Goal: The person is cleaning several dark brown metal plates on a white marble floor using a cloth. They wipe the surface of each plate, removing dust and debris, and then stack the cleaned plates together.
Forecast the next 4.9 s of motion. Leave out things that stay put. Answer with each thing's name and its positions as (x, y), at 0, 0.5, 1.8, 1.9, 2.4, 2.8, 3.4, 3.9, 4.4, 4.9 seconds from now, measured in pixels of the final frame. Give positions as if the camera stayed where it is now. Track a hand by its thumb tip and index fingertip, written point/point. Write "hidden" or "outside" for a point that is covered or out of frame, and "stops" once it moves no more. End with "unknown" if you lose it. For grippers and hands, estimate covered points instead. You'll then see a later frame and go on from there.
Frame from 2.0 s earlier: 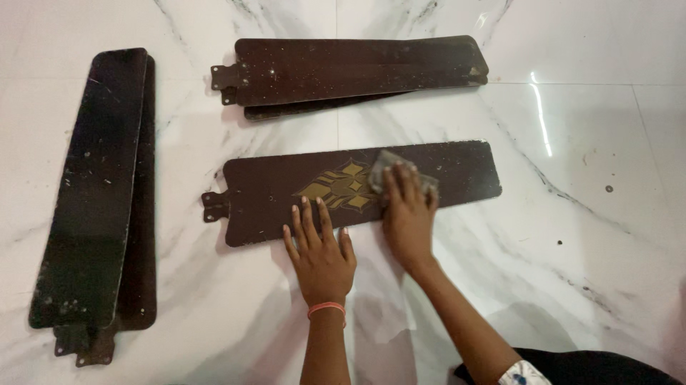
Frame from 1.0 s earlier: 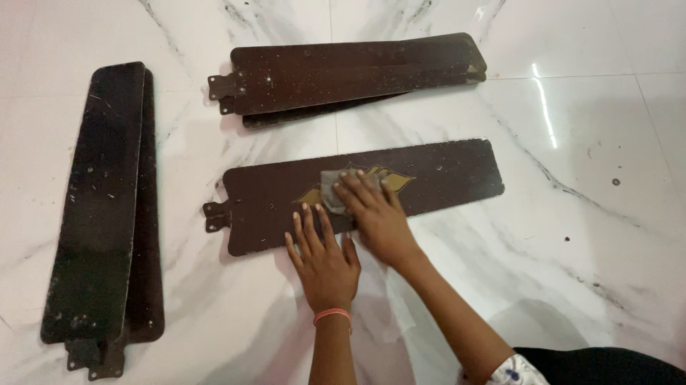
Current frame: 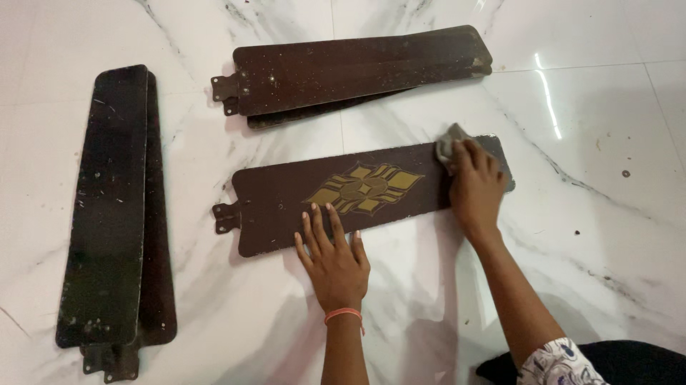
grey cleaning cloth: (461, 151) (398, 185) (370, 191) (380, 181) (427, 182) (414, 162) (371, 192) (465, 161) (401, 179) (382, 204)
right hand: (459, 171)/(453, 142) (419, 175)/(409, 167) (351, 214)/(355, 194) (365, 198)/(369, 178) (414, 190)/(420, 159) (407, 178)/(403, 150) (370, 209)/(363, 175) (456, 171)/(473, 160) (403, 193)/(410, 179) (369, 232)/(385, 211)

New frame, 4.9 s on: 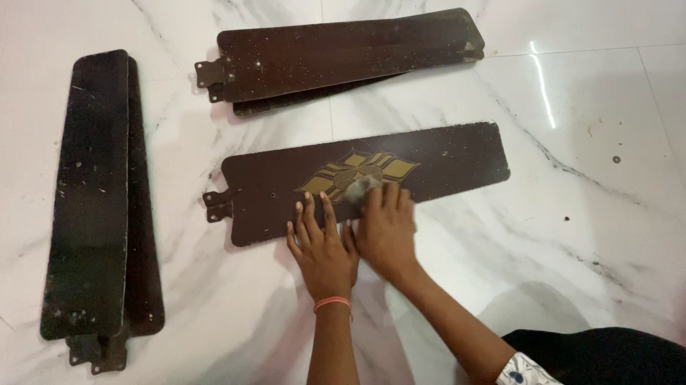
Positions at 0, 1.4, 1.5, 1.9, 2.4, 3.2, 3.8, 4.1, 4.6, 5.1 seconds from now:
grey cleaning cloth: (371, 192) (476, 147) (441, 148) (366, 166) (383, 157) (369, 175) (370, 166) (273, 178) (364, 181) (352, 176)
left hand: (346, 224)/(322, 194) (347, 222)/(321, 194) (346, 222)/(321, 195) (346, 222)/(321, 194) (346, 223)/(321, 195) (348, 222)/(320, 194) (392, 176)/(355, 140) (299, 183)/(255, 158) (377, 181)/(354, 151) (370, 181)/(339, 152)
right hand: (358, 222)/(374, 200) (466, 160)/(484, 147) (431, 164)/(449, 142) (366, 183)/(365, 160) (376, 177)/(391, 147) (408, 171)/(421, 137) stops

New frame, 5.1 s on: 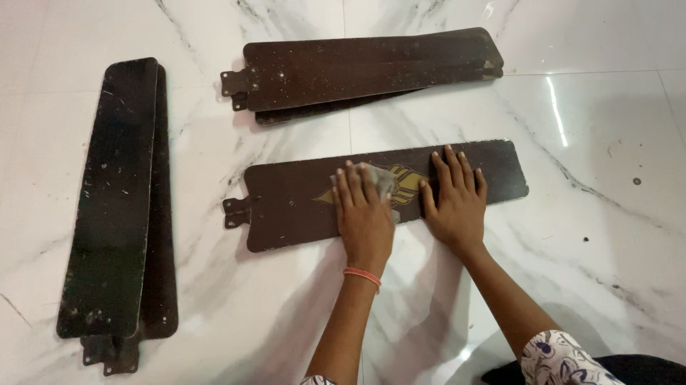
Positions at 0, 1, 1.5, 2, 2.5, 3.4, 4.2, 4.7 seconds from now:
grey cleaning cloth: (369, 186) (343, 156) (339, 226) (327, 216) (311, 191) (374, 193) (364, 184) (474, 152)
brown fan blade with gold motif: (385, 195) (378, 178) (378, 179) (373, 188) (376, 196) stops
left hand: (387, 192)/(357, 163) (320, 176)/(318, 149) (315, 210)/(314, 211) (325, 232)/(308, 215) (325, 203)/(291, 195) (368, 236)/(342, 203) stops
right hand: (426, 183)/(438, 154) (425, 163)/(443, 136) (440, 182)/(438, 176) (432, 215)/(409, 187) (446, 228)/(411, 198) (385, 209)/(370, 181) (371, 201)/(362, 175) (464, 163)/(468, 150)

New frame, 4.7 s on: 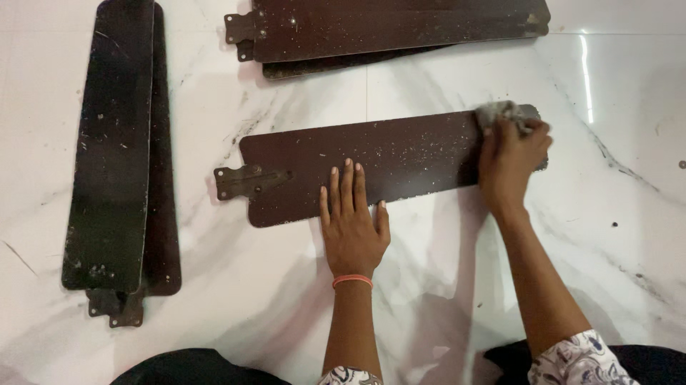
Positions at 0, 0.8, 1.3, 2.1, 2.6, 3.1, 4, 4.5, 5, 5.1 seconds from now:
grey cleaning cloth: (504, 120) (501, 113) (374, 147) (377, 146) (512, 119) (396, 137) (392, 136) (456, 121) (450, 116) (496, 113)
right hand: (491, 133)/(497, 118) (495, 129)/(494, 112) (387, 176)/(371, 151) (389, 179)/(371, 151) (505, 148)/(496, 120) (413, 167)/(393, 140) (407, 169)/(392, 138) (453, 155)/(447, 124) (465, 140)/(451, 114) (500, 135)/(493, 110)

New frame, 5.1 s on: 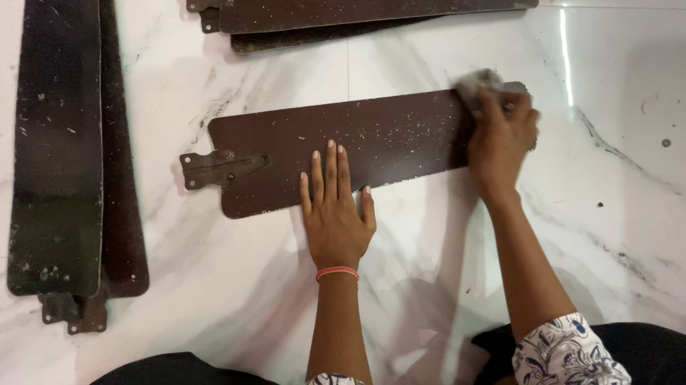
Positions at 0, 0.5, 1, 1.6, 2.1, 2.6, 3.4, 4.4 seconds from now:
grey cleaning cloth: (483, 92) (358, 138) (480, 122) (462, 105) (400, 129) (527, 91) (508, 94) (385, 137)
left hand: (364, 189)/(338, 146) (365, 193)/(338, 150) (365, 188)/(339, 147) (366, 187)/(339, 146) (367, 187)/(341, 146) (367, 187)/(341, 146) (368, 186)/(341, 145) (368, 162)/(334, 134)
right hand: (487, 115)/(480, 88) (372, 182)/(360, 147) (483, 150)/(477, 128) (476, 132)/(462, 116) (406, 168)/(397, 155) (525, 113)/(519, 87) (491, 118)/(491, 96) (429, 143)/(447, 104)

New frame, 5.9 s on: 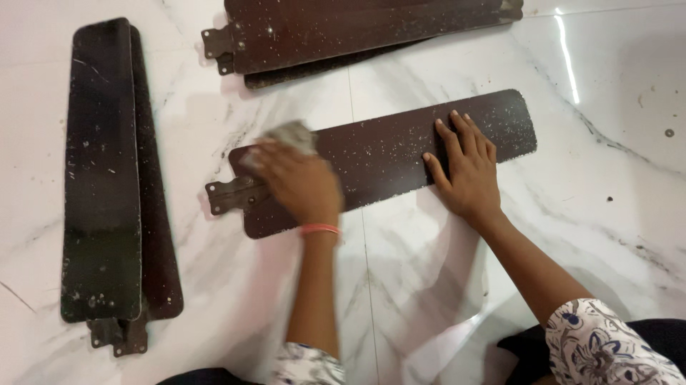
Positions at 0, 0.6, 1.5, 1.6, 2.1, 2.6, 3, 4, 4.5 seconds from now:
grey cleaning cloth: (284, 147) (274, 147) (328, 168) (352, 164) (306, 141) (379, 158) (262, 190) (377, 150) (320, 130)
brown fan blade with gold motif: (385, 161) (385, 161) (385, 161) (385, 161) (387, 152) stops
left hand: (312, 156)/(267, 135) (302, 155)/(257, 134) (356, 178)/(314, 158) (379, 176)/(341, 153) (333, 149)/(296, 122) (398, 179)/(364, 148) (300, 204)/(254, 188) (399, 164)/(371, 128) (346, 146)/(310, 112)

